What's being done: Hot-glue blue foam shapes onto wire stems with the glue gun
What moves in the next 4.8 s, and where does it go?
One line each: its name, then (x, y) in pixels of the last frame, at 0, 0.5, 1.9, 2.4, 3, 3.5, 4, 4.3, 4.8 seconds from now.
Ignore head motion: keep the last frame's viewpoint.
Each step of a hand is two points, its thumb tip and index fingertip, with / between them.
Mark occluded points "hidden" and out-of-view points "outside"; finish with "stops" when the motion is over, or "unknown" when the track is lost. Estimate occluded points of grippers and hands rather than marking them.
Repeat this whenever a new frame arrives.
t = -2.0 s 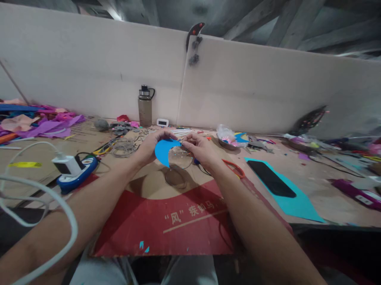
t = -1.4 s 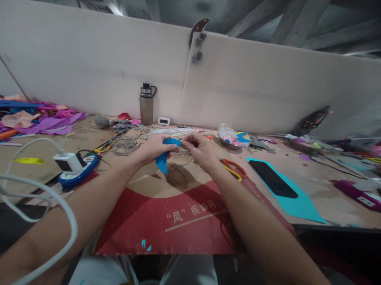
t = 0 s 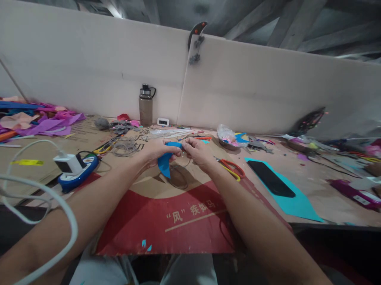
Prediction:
blue foam crescent: (164, 160) (162, 157) (161, 152) (161, 155) (160, 153) (159, 155) (174, 139) (173, 143) (181, 132)
left hand: (182, 152)/(181, 151) (178, 150)/(174, 153) (176, 145)/(174, 148) (177, 149)/(176, 150) (176, 148)/(173, 148) (176, 149)/(173, 150) (168, 128)/(163, 137) (176, 130)/(180, 146) (179, 146)/(179, 144)
right hand: (180, 142)/(184, 148) (180, 144)/(183, 148) (177, 145)/(178, 152) (182, 141)/(185, 146) (186, 143)/(188, 142) (178, 145)/(182, 149) (189, 140)/(188, 143) (181, 146)/(180, 146) (197, 135)/(197, 137)

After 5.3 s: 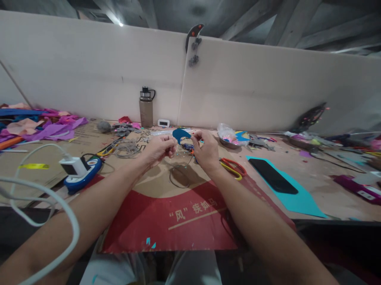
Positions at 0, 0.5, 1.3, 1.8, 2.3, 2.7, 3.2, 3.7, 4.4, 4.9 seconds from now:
blue foam crescent: (179, 134) (179, 134) (168, 130) (155, 125) (146, 122) (142, 120) (142, 123) (142, 124) (140, 123) (145, 126)
dark blue hot glue gun: (190, 149) (190, 149) (190, 149) (190, 149) (190, 149) (194, 150) (197, 132) (187, 130) (187, 138) (173, 152)
left hand: (179, 144)/(175, 146) (180, 143)/(178, 144) (180, 143)/(178, 141) (172, 135)/(169, 136) (164, 131)/(161, 132) (162, 129)/(156, 130) (158, 131)/(155, 132) (159, 133)/(155, 133) (158, 131)/(153, 132) (161, 135)/(157, 137)
right hand: (194, 137)/(194, 140) (194, 137)/(194, 140) (182, 147)/(181, 147) (176, 149)/(178, 149) (186, 141)/(187, 144) (193, 155)/(199, 158) (196, 145)/(194, 139) (185, 143)/(185, 139) (188, 147)/(188, 138) (182, 152)/(174, 148)

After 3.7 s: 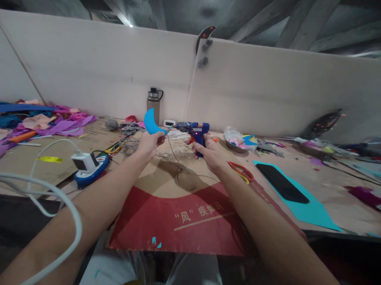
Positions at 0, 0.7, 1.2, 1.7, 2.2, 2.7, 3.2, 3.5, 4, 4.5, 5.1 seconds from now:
blue foam crescent: (150, 123) (148, 122) (153, 125) (150, 124) (146, 121) (156, 126) (170, 130) (173, 133) (177, 134) (179, 134) (180, 136)
dark blue hot glue gun: (197, 131) (194, 139) (179, 152) (186, 154) stops
long translucent glue stick: hidden hidden hidden hidden hidden (198, 127) (211, 172) (212, 176) (211, 177) (208, 178) (202, 175)
left hand: (166, 132)/(162, 132) (166, 131)/(161, 132) (168, 135)/(164, 136) (166, 133)/(162, 134) (163, 129)/(159, 130) (171, 136)/(167, 136) (181, 143)/(179, 143) (184, 146)/(181, 145) (184, 147)/(183, 150) stops
right hand: (193, 143)/(192, 140) (194, 148)/(195, 139) (188, 153)/(180, 148) (194, 145)/(186, 145) (179, 139)/(177, 139) (200, 128)/(199, 127) (220, 182)/(220, 184) (221, 185)/(221, 186) (219, 187)/(218, 187) (217, 201)/(204, 180) (207, 177)/(203, 174)

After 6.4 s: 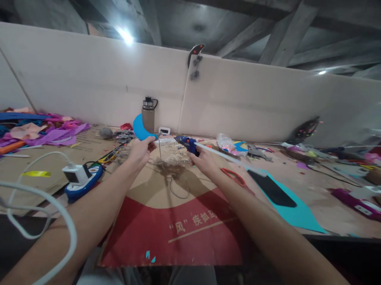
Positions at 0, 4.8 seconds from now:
blue foam crescent: (139, 128) (154, 136)
left hand: (156, 137)/(151, 138) (166, 147)/(163, 148)

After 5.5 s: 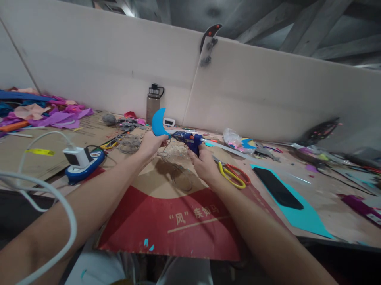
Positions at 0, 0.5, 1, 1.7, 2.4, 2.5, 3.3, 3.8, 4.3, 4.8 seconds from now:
blue foam crescent: (158, 123) (157, 123) (159, 124) (161, 122) (162, 123) (162, 122) (172, 128) (176, 130) (171, 127) (184, 144)
thin gray-brown wire: (174, 170) (174, 170) (175, 170) (170, 160) (169, 160) (170, 160) (178, 168) (178, 167) (178, 167) (184, 166)
dark blue hot glue gun: (191, 141) (190, 141) (188, 145) (186, 150) stops
long translucent glue stick: (225, 148) (225, 149) (223, 153) (221, 159) stops
left hand: (170, 136)/(167, 137) (169, 135)/(165, 136) (171, 137)/(167, 138) (175, 136)/(171, 136) (175, 137)/(171, 138) (176, 137)/(171, 138) (179, 144)/(176, 147) (183, 147)/(178, 150) (181, 142)/(179, 141) (181, 134)/(177, 140)

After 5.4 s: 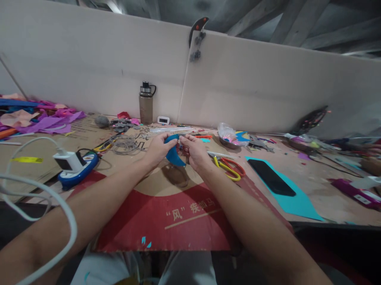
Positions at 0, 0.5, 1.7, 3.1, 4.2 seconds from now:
blue foam crescent: (172, 152) (169, 150) (156, 139) (156, 142) (156, 142)
thin gray-brown wire: (183, 165) (184, 163) (171, 164) stops
dark blue hot glue gun: hidden hidden (186, 149) (185, 134) (183, 135)
long translucent glue stick: (217, 154) (217, 154) hidden (212, 134) (214, 138)
left hand: (178, 140)/(176, 141) (178, 138)/(175, 139) (163, 129)/(159, 129) (162, 136)/(159, 135) (163, 136)/(160, 136)
right hand: (179, 136)/(184, 141) (179, 137)/(181, 139) (187, 154)/(194, 156) (179, 144)/(180, 140) (180, 145)/(180, 138)

